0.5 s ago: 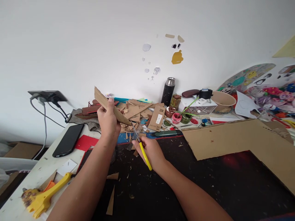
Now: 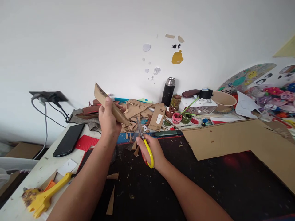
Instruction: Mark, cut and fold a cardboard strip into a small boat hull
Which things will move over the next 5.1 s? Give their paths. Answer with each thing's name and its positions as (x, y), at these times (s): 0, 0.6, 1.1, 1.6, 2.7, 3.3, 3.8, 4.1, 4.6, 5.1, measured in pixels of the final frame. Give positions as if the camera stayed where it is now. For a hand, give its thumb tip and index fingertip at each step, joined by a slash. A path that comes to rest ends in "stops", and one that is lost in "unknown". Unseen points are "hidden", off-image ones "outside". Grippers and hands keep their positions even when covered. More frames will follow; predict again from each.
brown cardboard boat hull: (111, 106) (132, 113) (141, 118) (150, 115) (148, 125) (149, 126) (139, 126) (137, 127) (136, 128) (135, 129)
scissors with red and yellow handles: (144, 143) (150, 141) (150, 141) (150, 141) (153, 140) (153, 142) (154, 141) (154, 139) (152, 142) (151, 143)
left hand: (108, 96)/(111, 102) (128, 103)/(138, 105) (135, 107)/(138, 108) (144, 135)/(144, 129) (140, 142)/(142, 132) (139, 139)/(140, 132) (127, 130)/(126, 124) (122, 128)/(121, 123) (117, 126)/(119, 127) (120, 127)/(121, 128)
right hand: (136, 137)/(141, 146) (144, 128)/(143, 140) (141, 131)/(145, 143) (141, 130)/(145, 140) (148, 125)/(151, 138) (146, 128)/(151, 138) (153, 124)/(152, 139) (149, 126)/(152, 141) (145, 131)/(150, 143) (145, 132)/(149, 143)

